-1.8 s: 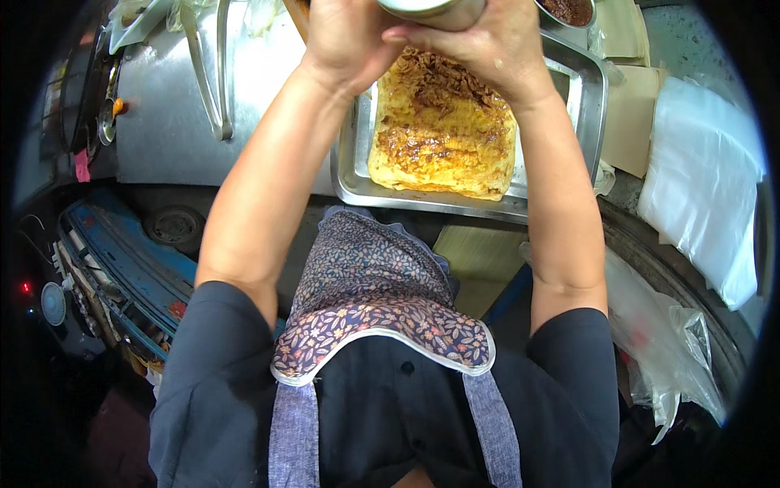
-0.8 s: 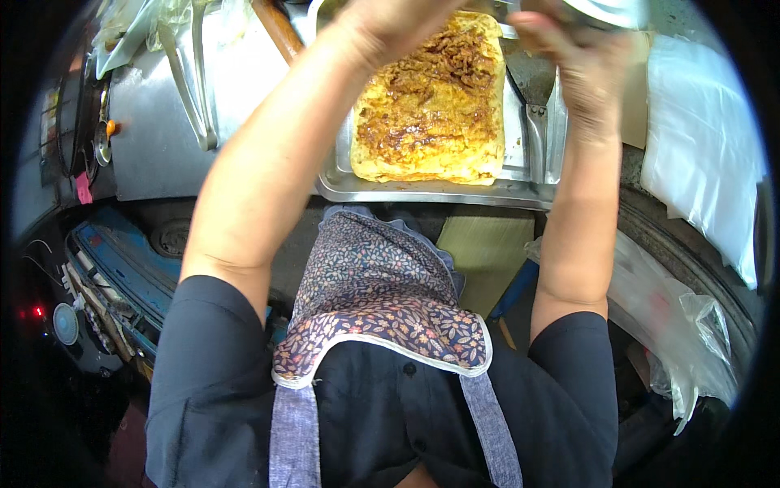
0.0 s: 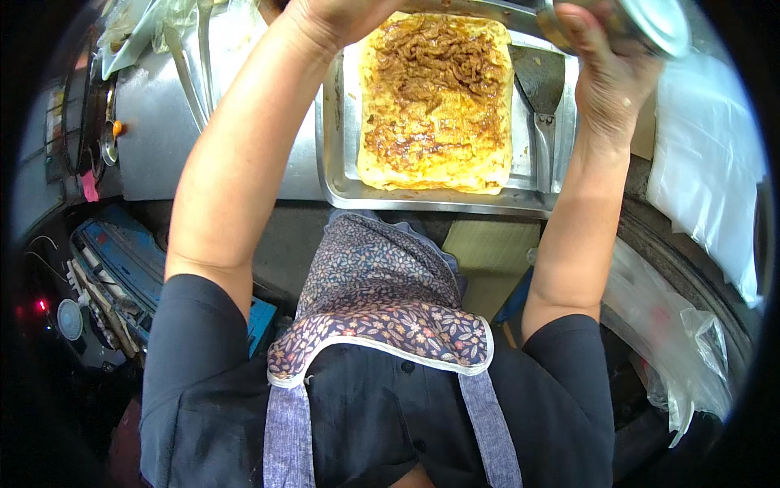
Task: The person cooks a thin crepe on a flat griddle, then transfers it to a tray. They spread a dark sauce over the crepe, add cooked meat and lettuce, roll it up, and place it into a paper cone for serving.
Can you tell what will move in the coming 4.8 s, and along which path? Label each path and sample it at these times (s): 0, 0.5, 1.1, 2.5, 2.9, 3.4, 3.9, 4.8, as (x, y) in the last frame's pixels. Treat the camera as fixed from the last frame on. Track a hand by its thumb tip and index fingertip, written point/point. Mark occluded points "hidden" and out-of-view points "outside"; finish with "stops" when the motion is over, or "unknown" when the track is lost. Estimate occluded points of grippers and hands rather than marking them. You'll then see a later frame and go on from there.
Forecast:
metal seasoning shaker: (615, 22) (513, 3) outside outside stops
left hand: outside (191, 6)/outside (232, 27)/(290, 11) (255, 6)/(309, 5) (255, 12)/(309, 10) (268, 10)/(318, 11) (268, 13)/(318, 14) (307, 7)/(348, 1)
right hand: (452, 43)/outside (438, 67)/outside outside outside outside outside outside unknown

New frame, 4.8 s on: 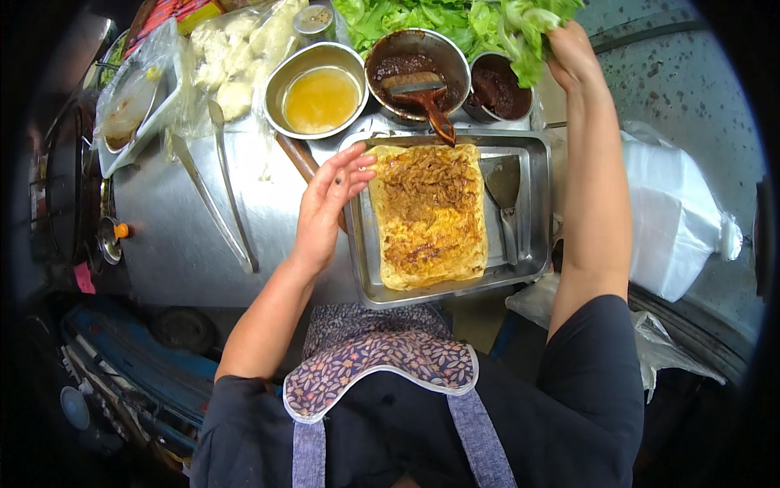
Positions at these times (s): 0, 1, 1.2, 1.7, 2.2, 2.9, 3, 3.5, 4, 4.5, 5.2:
bunch of green lettuce leaves: (531, 30) (417, 179) (434, 177) (433, 177) (429, 181) (420, 186) (420, 188) (435, 181) (438, 190) (435, 192) (418, 193)
small green lettuce leaf: hidden hidden hidden hidden hidden hidden hidden hidden (494, 17) outside (414, 166)
wooden-handled sauce brush: (424, 99) (424, 99) (424, 99) (453, 83) (460, 186) (489, 172) (473, 169) (476, 88) (422, 107) stops
left hand: (346, 170)/(361, 146) (408, 192)/(416, 175) (407, 182)/(410, 174) (403, 179)/(395, 165) (400, 170)/(390, 157) (402, 172)/(389, 159) (402, 172)/(390, 160) (400, 175)/(394, 164) (409, 190)/(403, 175) (403, 190)/(400, 173) (405, 173)/(373, 136)
right hand: (523, 21)/(518, 11) (433, 178)/(415, 145) (460, 160)/(457, 129) (429, 95)/(430, 84) (480, 196)/(483, 184) (521, 186)/(521, 177) (517, 170)/(516, 165) (502, 109)/(505, 94) (479, 23)/(505, 29) (508, 5)/(511, 2) (437, 173)/(433, 165)

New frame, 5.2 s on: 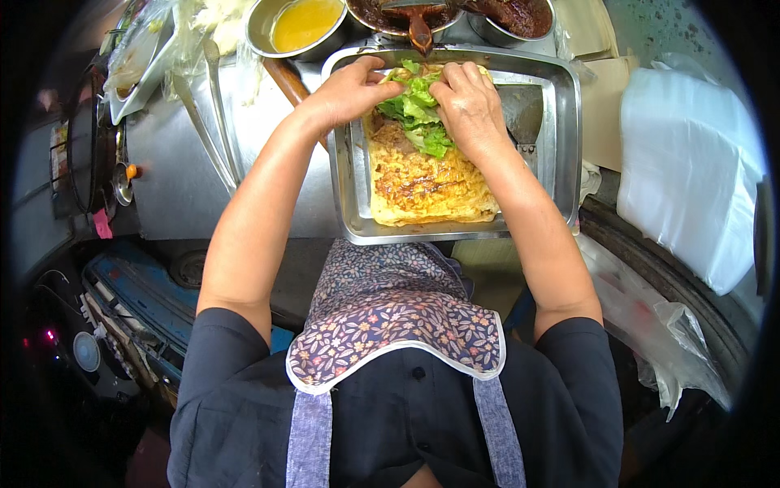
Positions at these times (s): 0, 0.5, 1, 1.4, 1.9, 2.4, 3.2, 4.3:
golden egg crepe with meat: (431, 152) (438, 153) (435, 162) (432, 160) (436, 167) (434, 171) (435, 152) (426, 136)
bunch of green lettuce leaves: (423, 122) (440, 128) (437, 160) (433, 157) (435, 167) (438, 171) hidden hidden
small green lettuce leaf: (417, 90) (449, 102) hidden hidden hidden hidden hidden hidden
left hand: (406, 97)/(377, 64) (415, 107)/(411, 82) (419, 141)/(425, 131) (408, 137)/(398, 109) (409, 154)/(413, 128) (419, 154)/(413, 115) (420, 157)/(427, 117) (551, 134)/(555, 125)
right hand: (445, 101)/(438, 91) (475, 81)/(491, 65) (467, 153)/(443, 133) (475, 155)/(452, 135) (458, 145)/(444, 113) (453, 159)/(439, 137) (461, 143)/(458, 127) (540, 200)/(558, 171)

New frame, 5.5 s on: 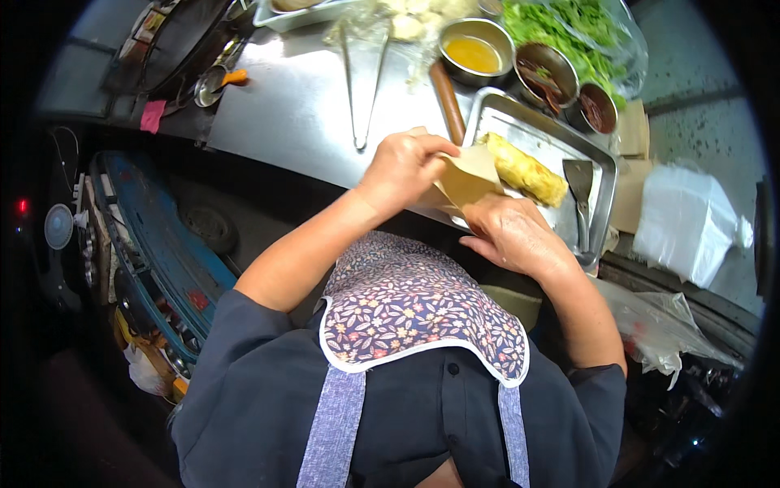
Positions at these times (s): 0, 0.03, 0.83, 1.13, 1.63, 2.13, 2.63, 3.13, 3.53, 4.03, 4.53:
golden egg crepe with meat: (524, 170) (524, 170) (524, 170) (524, 170) (524, 170) (523, 163) (526, 130) (534, 143) (537, 135) (536, 112) (507, 91)
brown paper sleeve: (461, 178) (447, 173) (316, 119) (369, 122) (399, 139) (407, 150) (401, 153) (412, 131) (456, 117) (465, 120) (459, 147)
long metal tongs: (363, 85) (363, 85) (446, 133) (516, 252) (536, 262) (534, 224) (534, 193) (539, 210) (541, 209) (520, 193) (532, 198)
left hand: (431, 155)/(448, 148) (409, 145)/(425, 136) (298, 109)/(309, 100) (352, 106)/(367, 99) (384, 121)/(398, 115) (391, 131)/(405, 125) (387, 137)/(400, 130) (395, 113)/(403, 107) (449, 98)/(450, 94) (455, 112)/(469, 85) (447, 149)/(480, 97)
right hand: (474, 233)/(475, 219) (458, 219)/(460, 203) (432, 205)/(475, 175) (502, 309)/(513, 286) (532, 309)/(522, 295) (536, 272)/(526, 257) (539, 231)/(530, 216) (543, 256)/(535, 238) (541, 290)/(542, 260) (520, 280)/(540, 241) (568, 297)/(583, 231)

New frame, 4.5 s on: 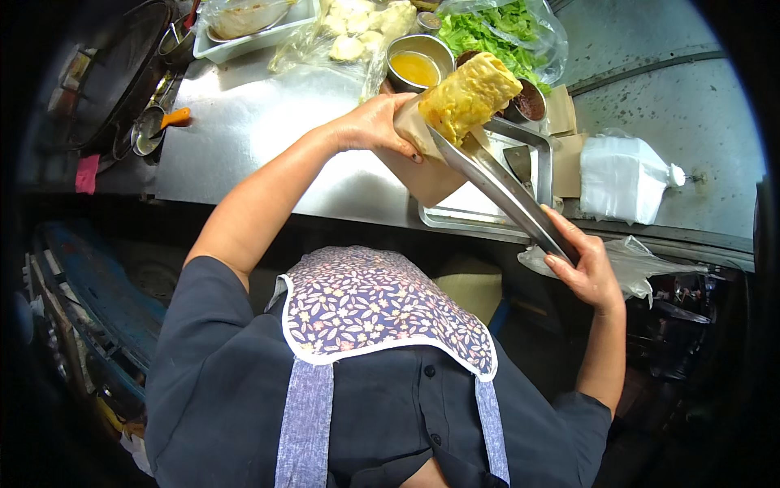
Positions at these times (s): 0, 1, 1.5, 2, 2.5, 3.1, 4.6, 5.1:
golden egg crepe with meat: (463, 102) (335, 88) (376, 125) (395, 150) (393, 139) (385, 91) (429, 138) (446, 139)
brown paper sleeve: (427, 159) (373, 139) (392, 166) (385, 168) (389, 179) (414, 157) (388, 140) (404, 140)
long metal tongs: (502, 192) (472, 203) (499, 173) (515, 186) (539, 170) (494, 194) stops
left hand: (419, 163)/(437, 110) (356, 153)/(343, 108) (376, 181)/(370, 128) (361, 184)/(382, 139) (360, 190)/(376, 135) (395, 165)/(388, 116) (403, 143)/(420, 120) (551, 182)/(551, 173)
right hand: (549, 262)/(549, 208) (490, 241)/(483, 227) (526, 243)/(519, 212) (599, 257)/(580, 201) (606, 248)/(598, 191) (478, 203)/(493, 174) (448, 240)/(451, 220) (508, 242)/(512, 223)

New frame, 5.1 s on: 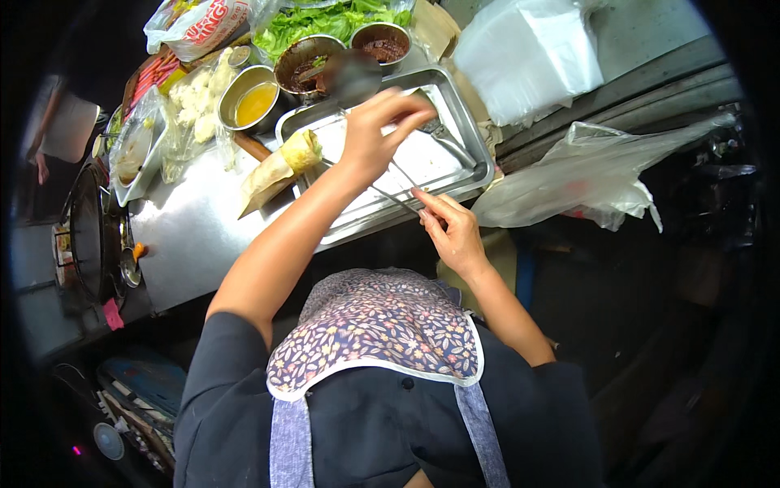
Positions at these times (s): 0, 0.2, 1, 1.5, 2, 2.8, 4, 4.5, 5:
golden egg crepe with meat: (294, 156) (294, 156) (294, 156) (294, 156) (294, 156) (308, 176) (215, 248) (187, 261) (187, 261)
brown paper sleeve: (267, 182) (267, 182) (267, 182) (267, 182) (267, 182) (273, 196) (205, 222) (182, 242) (182, 242)
small clear plastic bag: hidden (524, 63) (431, 228) (290, 267) (231, 277) (259, 280) (241, 221) (231, 242) (222, 238)
left hand: (426, 121)/(421, 111) (518, 67)/(509, 43) (389, 228)/(391, 148) (289, 258)/(274, 238) (236, 270)/(226, 258) (215, 273)/(225, 270) (266, 267)/(269, 264) (252, 287)/(232, 282) (244, 270)/(236, 263)
right hand: (424, 216)/(416, 194) (443, 222)/(436, 200) (430, 204)/(419, 183) (281, 246)/(288, 244) (233, 259)/(242, 257) (308, 195)/(287, 171) (231, 199)/(238, 193) (234, 215)/(218, 183) (249, 260)/(239, 242)

